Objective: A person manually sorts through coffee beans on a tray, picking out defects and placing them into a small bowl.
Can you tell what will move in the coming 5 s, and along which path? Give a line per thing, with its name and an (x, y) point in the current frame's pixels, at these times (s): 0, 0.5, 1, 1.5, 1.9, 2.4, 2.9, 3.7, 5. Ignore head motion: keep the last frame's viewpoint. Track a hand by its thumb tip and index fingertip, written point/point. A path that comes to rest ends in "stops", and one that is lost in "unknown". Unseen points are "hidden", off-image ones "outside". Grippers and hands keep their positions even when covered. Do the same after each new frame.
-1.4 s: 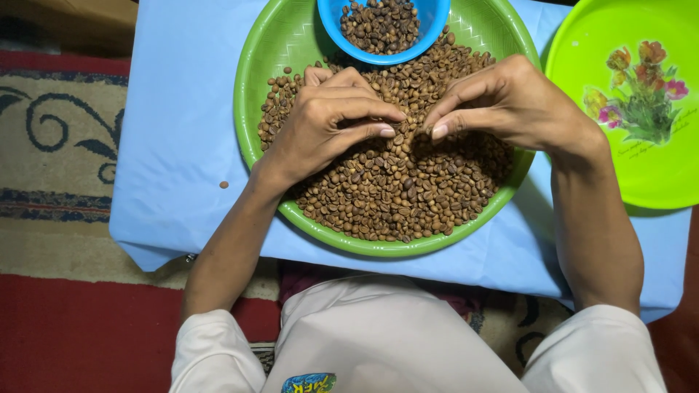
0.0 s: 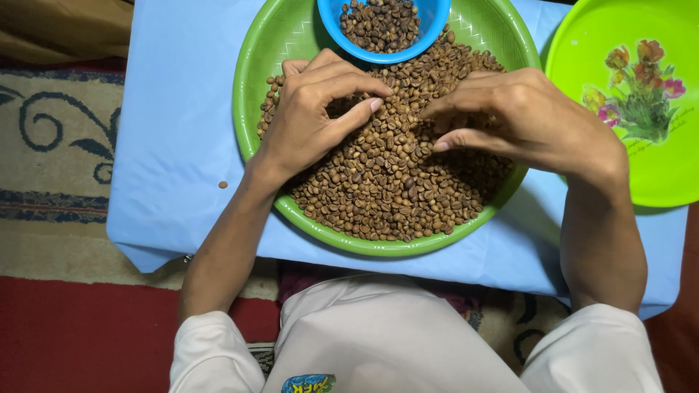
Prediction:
dark brown coffee bean: hidden (439, 137) (423, 54) hidden hidden hidden hidden hidden hidden
dark brown coffee bean: hidden (387, 100) (380, 73) (371, 25) hidden hidden hidden hidden hidden
dark brown coffee bean: hidden hidden hidden hidden hidden hidden (378, 194) (381, 192) (368, 22)
dark brown coffee bean: hidden hidden hidden hidden hidden hidden hidden (400, 161) (386, 31)
left hand: (380, 108)/(389, 98) (378, 111)/(389, 99) (380, 81)/(381, 61) (367, 26)/(369, 21) (386, 85)/(384, 81) (375, 146)/(376, 139) (365, 200)/(380, 188) (369, 198)/(384, 187) (364, 27)/(366, 17)
right hand: (444, 147)/(432, 115) (454, 147)/(454, 136) (438, 60)/(437, 41) (416, 37)/(413, 23) (432, 141)/(424, 128) (417, 155)/(417, 140) (416, 158)/(413, 146) (422, 164)/(408, 153) (399, 32)/(389, 20)

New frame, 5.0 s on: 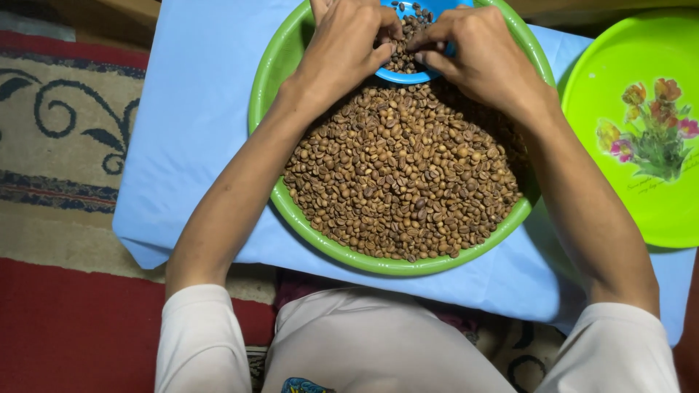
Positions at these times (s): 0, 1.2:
left hand: (392, 48)/(394, 39) (351, 168)/(356, 157)
right hand: (426, 56)/(417, 43) (415, 155)/(410, 139)

